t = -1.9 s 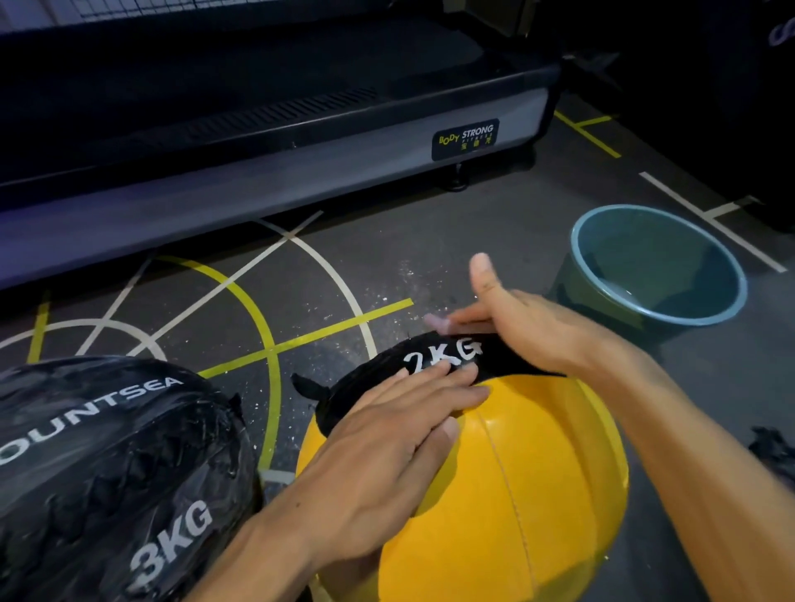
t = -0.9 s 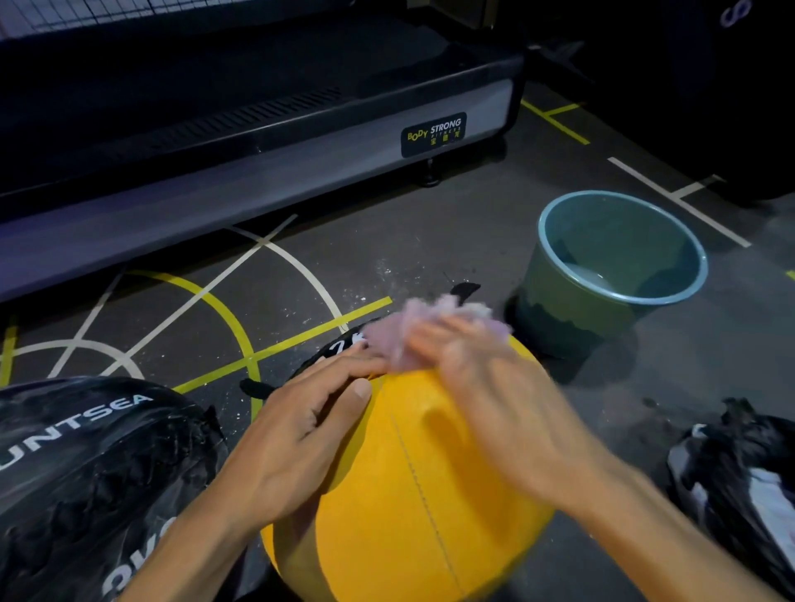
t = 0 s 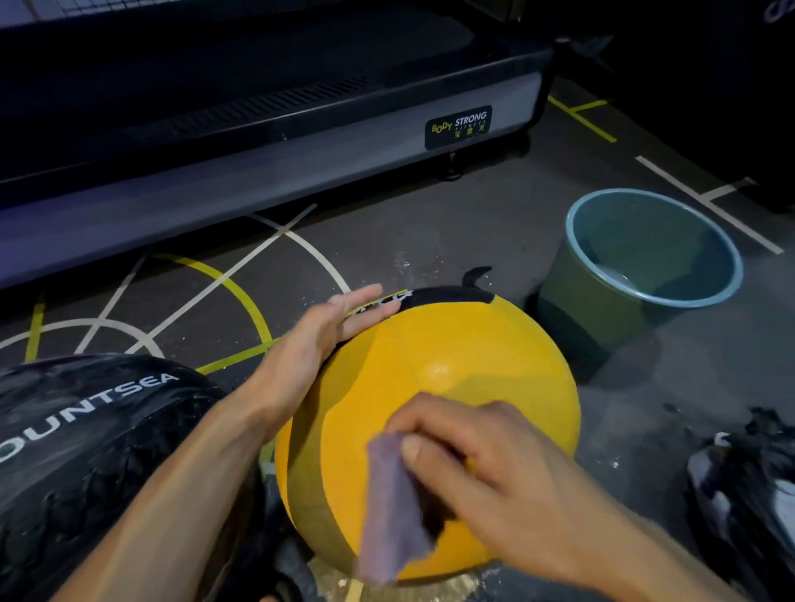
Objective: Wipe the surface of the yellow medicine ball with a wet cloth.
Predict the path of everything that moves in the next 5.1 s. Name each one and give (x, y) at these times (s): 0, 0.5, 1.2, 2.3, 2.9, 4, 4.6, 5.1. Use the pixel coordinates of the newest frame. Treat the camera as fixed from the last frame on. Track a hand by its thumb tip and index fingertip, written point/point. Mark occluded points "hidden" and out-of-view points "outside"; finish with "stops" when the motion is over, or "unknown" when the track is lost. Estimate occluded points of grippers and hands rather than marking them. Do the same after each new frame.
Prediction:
yellow 2 kg medicine ball: (425, 428) (407, 409) (370, 375) (373, 367) (374, 335) (349, 322) (354, 324) (361, 339)
small purple cloth: (395, 506) (590, 388) (471, 306) (410, 425) (478, 309) (424, 309) (388, 364) (415, 358)
left hand: (340, 301)/(385, 293) (399, 312)/(373, 260) (316, 272)/(340, 244) (365, 281)/(337, 233) (351, 331)/(326, 265) (303, 312)/(277, 263) (354, 294)/(331, 244) (354, 333)/(339, 293)
right hand: (403, 434)/(391, 450) (624, 376)/(608, 372) (495, 325)/(481, 321) (419, 454)/(400, 449) (498, 316)/(486, 319) (433, 332)/(422, 315) (397, 388)/(383, 356) (420, 387)/(403, 365)

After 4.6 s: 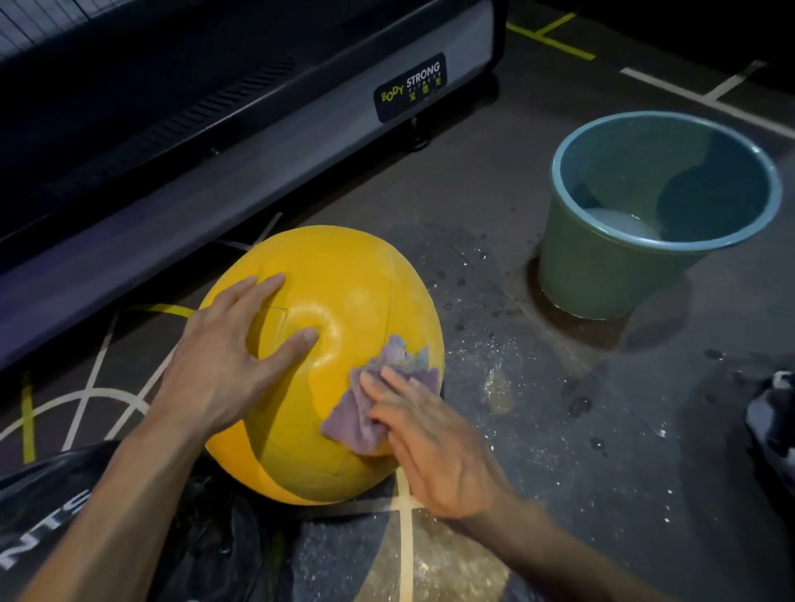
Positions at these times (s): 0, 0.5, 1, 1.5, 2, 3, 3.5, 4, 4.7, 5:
yellow 2 kg medicine ball: (323, 362) (328, 387) (334, 388) (356, 417) (342, 404) (446, 355) (456, 383) (452, 415) (466, 480) (463, 535)
small purple cloth: (375, 397) (402, 388) (406, 337) (471, 368) (478, 455) (612, 315) (496, 309) (491, 319) (540, 319) (579, 372)
left hand: (310, 333)/(279, 272) (314, 388)/(294, 334) (338, 321)/(300, 255) (380, 367)/(342, 284) (336, 319)/(278, 258) (375, 379)/(307, 253) (428, 423)/(367, 286) (446, 479)/(385, 347) (386, 463)/(367, 363) (413, 530)/(387, 394)
right hand: (392, 422)/(367, 391) (415, 421)/(389, 400) (427, 360)/(408, 330) (494, 400)/(474, 388) (491, 449)/(473, 441) (624, 333)/(605, 331) (493, 365)/(473, 297) (525, 360)/(484, 310) (581, 350)/(549, 295) (608, 398)/(581, 355)

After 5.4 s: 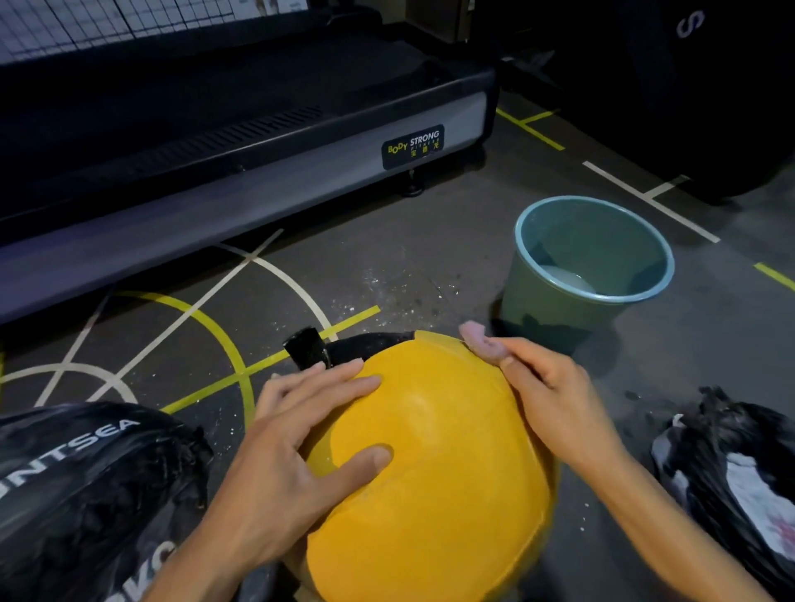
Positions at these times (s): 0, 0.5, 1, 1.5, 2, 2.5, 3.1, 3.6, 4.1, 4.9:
yellow 2 kg medicine ball: (416, 478) (405, 500) (405, 497) (408, 496) (414, 491) (420, 499) (426, 493) (422, 493) (430, 490) (430, 492)
small purple cloth: (482, 341) (434, 440) (384, 388) (390, 363) (380, 329) (381, 333) (346, 379) (440, 336) (393, 365) (363, 376)
left hand: (389, 464)/(376, 374) (376, 491)/(384, 408) (353, 502)/(371, 423) (353, 496)/(373, 426) (374, 486)/(394, 421) (385, 495)/(407, 428) (392, 496)/(414, 433) (385, 494)/(405, 431) (384, 497)/(404, 439) (386, 477)/(341, 468)
right hand: (505, 354)/(476, 331) (456, 486)/(414, 449) (406, 406)/(362, 401) (418, 364)/(384, 358) (377, 343)/(391, 346) (417, 317)/(385, 323) (360, 379)/(345, 399) (470, 325)/(442, 334) (403, 389)/(366, 411) (370, 364)/(349, 377)

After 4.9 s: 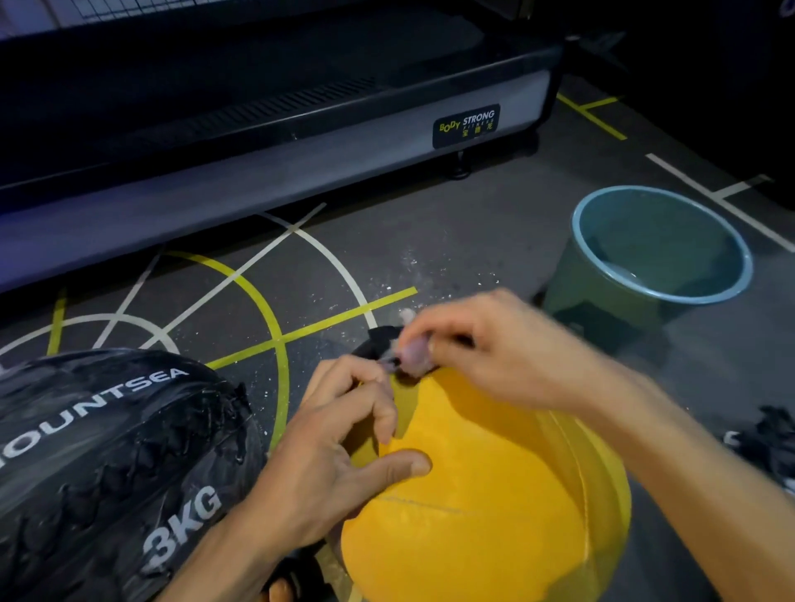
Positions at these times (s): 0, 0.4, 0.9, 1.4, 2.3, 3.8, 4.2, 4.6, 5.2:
yellow 2 kg medicine ball: (479, 474) (477, 472) (477, 466) (470, 470) (458, 469) (414, 371) (443, 364) (456, 381) (452, 382)
small purple cloth: (414, 350) (469, 313) (472, 242) (491, 359) (493, 336) (580, 431) (560, 420) (517, 327) (451, 386)
left hand: (434, 453)/(388, 438) (434, 452)/(380, 432) (430, 439)/(374, 421) (413, 438)/(365, 415) (383, 454)/(385, 378) (414, 342)/(412, 277) (468, 316)/(436, 266) (457, 336)/(442, 301) (431, 314)/(447, 297)
right hand: (422, 339)/(399, 350) (472, 305)/(461, 310) (430, 299)/(404, 308) (482, 332)/(468, 358) (497, 331)/(477, 335) (604, 420)/(579, 411) (576, 399)/(562, 399) (474, 334)/(470, 296) (418, 428)/(421, 366)

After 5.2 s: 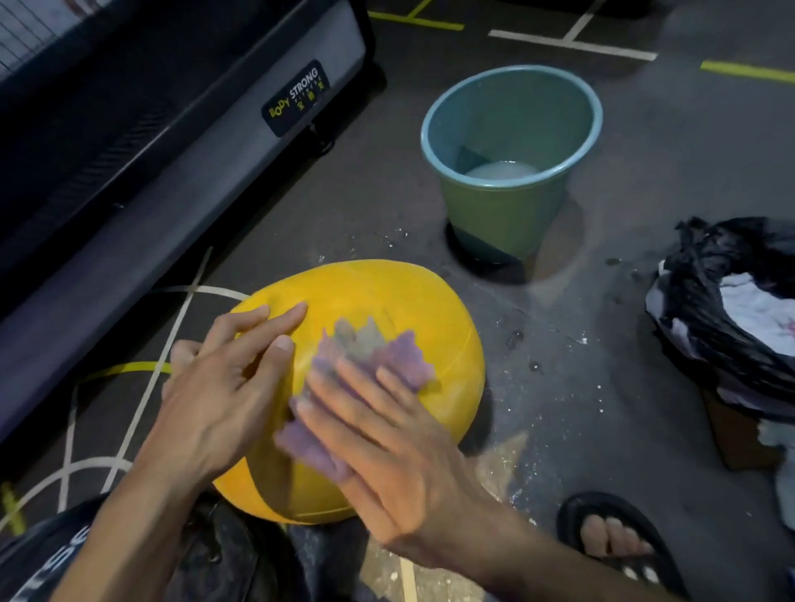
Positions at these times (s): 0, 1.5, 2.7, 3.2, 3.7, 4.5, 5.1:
yellow 2 kg medicine ball: (348, 387) (314, 364) (312, 367) (341, 387) (266, 319) (316, 370) (324, 378)
small purple cloth: (350, 391) (452, 340) (446, 330) hidden hidden (408, 275) (362, 241)
left hand: (283, 338)/(304, 306) (252, 340)/(222, 286) (254, 361)/(221, 303) (225, 413)/(188, 358) (53, 377)/(83, 338) (303, 418)/(233, 349) (332, 440)/(262, 374)
right hand: (336, 451)/(310, 390) (444, 343)/(441, 334) (450, 313)/(430, 309) (456, 279)/(437, 323) (393, 241)/(376, 248) (404, 302)/(391, 261) (345, 263)/(337, 247)

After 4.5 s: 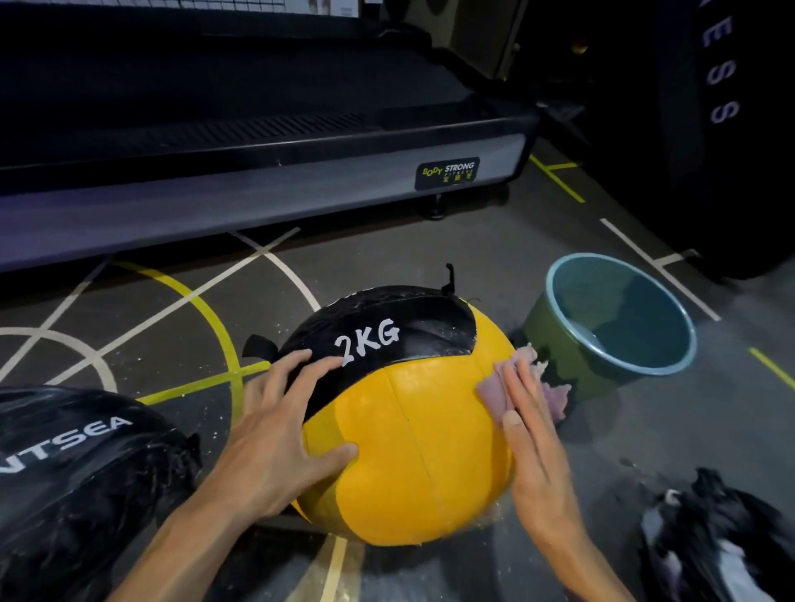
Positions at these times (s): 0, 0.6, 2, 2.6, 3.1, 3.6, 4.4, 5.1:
yellow 2 kg medicine ball: (397, 416) (402, 427) (422, 496) (452, 550) (449, 557) (456, 553) (464, 555) (469, 528)
small purple cloth: (519, 387) (499, 338) (419, 402) (486, 492) (460, 435) (410, 433) (415, 431) (463, 487)
left hand: (360, 450)/(342, 352) (372, 486)/(355, 391) (387, 536)/(393, 495) (360, 528)/(374, 450) (352, 544)/(370, 478) (368, 540)/(382, 484) (362, 527)/(366, 534) (373, 468)/(370, 482)
right hand: (507, 408)/(506, 366) (483, 348)/(466, 325) (412, 426)/(386, 371) (460, 549)/(460, 460) (412, 465)/(395, 421) (371, 490)/(348, 444) (412, 473)/(377, 470) (462, 578)/(423, 520)

